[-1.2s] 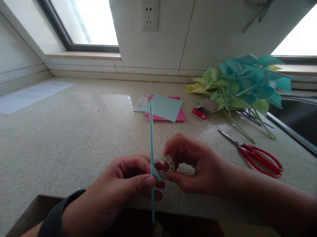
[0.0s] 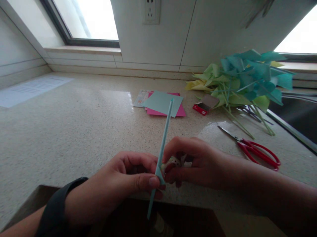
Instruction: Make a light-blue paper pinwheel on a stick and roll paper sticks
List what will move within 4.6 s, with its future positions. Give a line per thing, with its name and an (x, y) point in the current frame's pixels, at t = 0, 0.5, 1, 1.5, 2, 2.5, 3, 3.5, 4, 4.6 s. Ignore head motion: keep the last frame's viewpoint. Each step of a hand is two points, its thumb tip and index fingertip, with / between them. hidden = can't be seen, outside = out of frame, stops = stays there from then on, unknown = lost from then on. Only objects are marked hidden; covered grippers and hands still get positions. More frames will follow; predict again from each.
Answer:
light-blue rolled paper stick: (159, 165) (157, 161) (157, 161) (155, 161) (154, 161) (150, 157) (149, 155) stops
small roll of clear tape: (171, 167) (167, 160) (168, 160) (166, 165) (168, 169) stops
left hand: (163, 181)/(164, 181) (161, 177)/(162, 180) (161, 176)/(162, 177) (159, 180)/(165, 171) (159, 185)/(163, 181) (159, 171)/(162, 167) (159, 168)/(161, 163) (156, 170)/(159, 164) (157, 167)/(160, 162) (156, 167)/(158, 164)
right hand: (166, 181)/(164, 167) (167, 169)/(173, 152) (165, 164)/(162, 141) (169, 155)/(175, 172) (174, 168)/(182, 176) (173, 167)/(173, 174) (178, 173)/(175, 176) (180, 172)/(173, 176) (179, 170)/(172, 176) (178, 173)/(172, 178)

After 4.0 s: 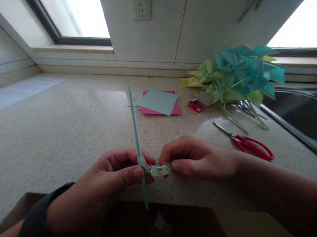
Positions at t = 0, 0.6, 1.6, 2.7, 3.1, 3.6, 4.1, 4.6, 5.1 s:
light-blue rolled paper stick: (140, 155) (139, 154) (139, 154) (137, 149) (133, 147) (139, 154) (138, 154) (140, 157) (143, 158)
small roll of clear tape: (160, 169) (160, 170) (161, 171) (158, 162) (155, 158) (158, 155) (155, 162) (156, 168) (157, 166)
left hand: (148, 168)/(152, 162) (147, 168)/(150, 164) (146, 168)/(149, 164) (146, 163)/(149, 156) (140, 157)/(144, 154) (149, 169)/(153, 157) (145, 166)/(151, 158) (150, 173)/(154, 165) (151, 175)/(155, 168)
right hand: (171, 170)/(164, 176) (170, 172)/(165, 178) (172, 171)/(163, 178) (163, 179)/(160, 171) (164, 160)/(155, 158) (161, 159)/(159, 152) (167, 166)/(164, 166) (170, 170)/(160, 173) (169, 172)/(170, 176)

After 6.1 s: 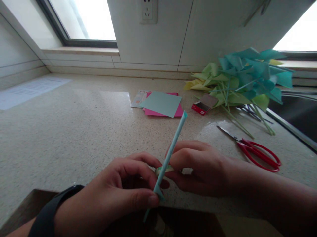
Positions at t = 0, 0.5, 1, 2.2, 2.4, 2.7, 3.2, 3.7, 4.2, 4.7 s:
light-blue rolled paper stick: (161, 175) (161, 176) (158, 172) (150, 170) (151, 169) (149, 168) stops
small roll of clear tape: (164, 170) (165, 172) (167, 166) (165, 172) (166, 171) (166, 167) (171, 170) (175, 171) (174, 166) (175, 165)
left hand: (160, 204)/(163, 199) (161, 203)/(163, 201) (160, 196)/(164, 193) (154, 192)/(153, 193) (153, 190)/(153, 190) (151, 188)/(153, 189) (151, 186)/(154, 181) (150, 187)/(150, 186) (151, 186)/(157, 166) (150, 182)/(157, 163)
right hand: (169, 179)/(175, 177) (172, 178)/(163, 175) (167, 173)/(172, 161) (169, 174)/(156, 167) (169, 176)/(157, 163) (167, 170)/(156, 157) (168, 176)/(162, 166) (170, 170)/(159, 167) (169, 165)/(168, 159) (171, 165)/(168, 156)

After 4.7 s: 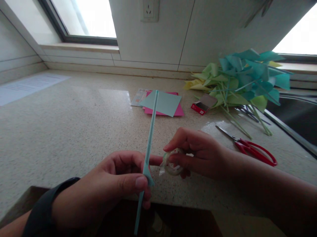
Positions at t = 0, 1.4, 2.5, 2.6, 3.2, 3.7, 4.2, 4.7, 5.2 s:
light-blue rolled paper stick: (147, 164) (145, 162) (145, 162) (144, 160) (147, 160) (151, 159) (152, 156) (149, 156) (150, 158)
small roll of clear tape: (174, 163) (171, 165) (170, 159) (169, 151) hidden hidden hidden hidden hidden
left hand: (150, 179)/(156, 161) (148, 175)/(157, 161) (153, 177)/(158, 162) (153, 175)/(159, 158) (160, 168)/(157, 166) (163, 171)/(160, 167) (157, 163)/(155, 164) (159, 166)/(157, 164) (157, 161)/(151, 164)
right hand: (170, 162)/(168, 154) (170, 167)/(164, 163) (169, 158)/(166, 146) (170, 150)/(169, 142) (158, 168)/(160, 157) (151, 171)/(159, 167) (150, 166)/(161, 163) (152, 167)/(161, 164) (152, 162)/(161, 161)

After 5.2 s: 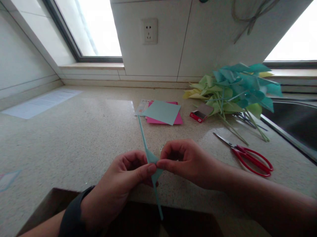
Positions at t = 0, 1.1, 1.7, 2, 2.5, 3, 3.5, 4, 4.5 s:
light-blue rolled paper stick: (151, 163) (151, 168) (153, 177) (153, 178) (153, 179) (146, 173) (146, 171) (146, 169) (150, 169)
small roll of clear tape: hidden (168, 153) (163, 176) (162, 181) (162, 184) (164, 166) (166, 164) (165, 165) (167, 167)
left hand: (157, 166)/(153, 169) (155, 169)/(151, 174) (159, 187)/(162, 186) (158, 188)/(159, 189) (159, 188)/(160, 184) (150, 172)/(156, 162) (151, 177)/(154, 175) (152, 172)/(154, 170) (156, 174)/(157, 176)
right hand: (153, 167)/(161, 166) (164, 150)/(165, 147) (160, 172)/(162, 167) (169, 176)/(166, 173) (165, 188)/(163, 178) (167, 166)/(171, 160) (167, 167)/(173, 162) (168, 168)/(171, 163) (178, 175)/(174, 179)

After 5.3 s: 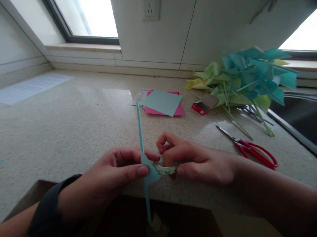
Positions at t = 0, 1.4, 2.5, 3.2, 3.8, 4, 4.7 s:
light-blue rolled paper stick: (144, 163) (144, 166) (145, 166) (143, 167) (147, 169) (146, 169) (144, 168)
small roll of clear tape: (165, 167) (166, 173) (163, 174) (162, 178) (161, 170) (161, 171) (160, 168)
left hand: (151, 170)/(155, 162) (151, 170)/(155, 166) (153, 173)/(156, 167) (150, 170)/(154, 166) (154, 181)/(158, 171) (152, 179)/(156, 171) (150, 179)/(154, 173)
right hand: (176, 177)/(175, 182) (177, 178)/(177, 188) (179, 179)/(174, 188) (175, 186)/(166, 193) (177, 178)/(169, 188) (177, 177)/(168, 188) (171, 173)/(165, 180)

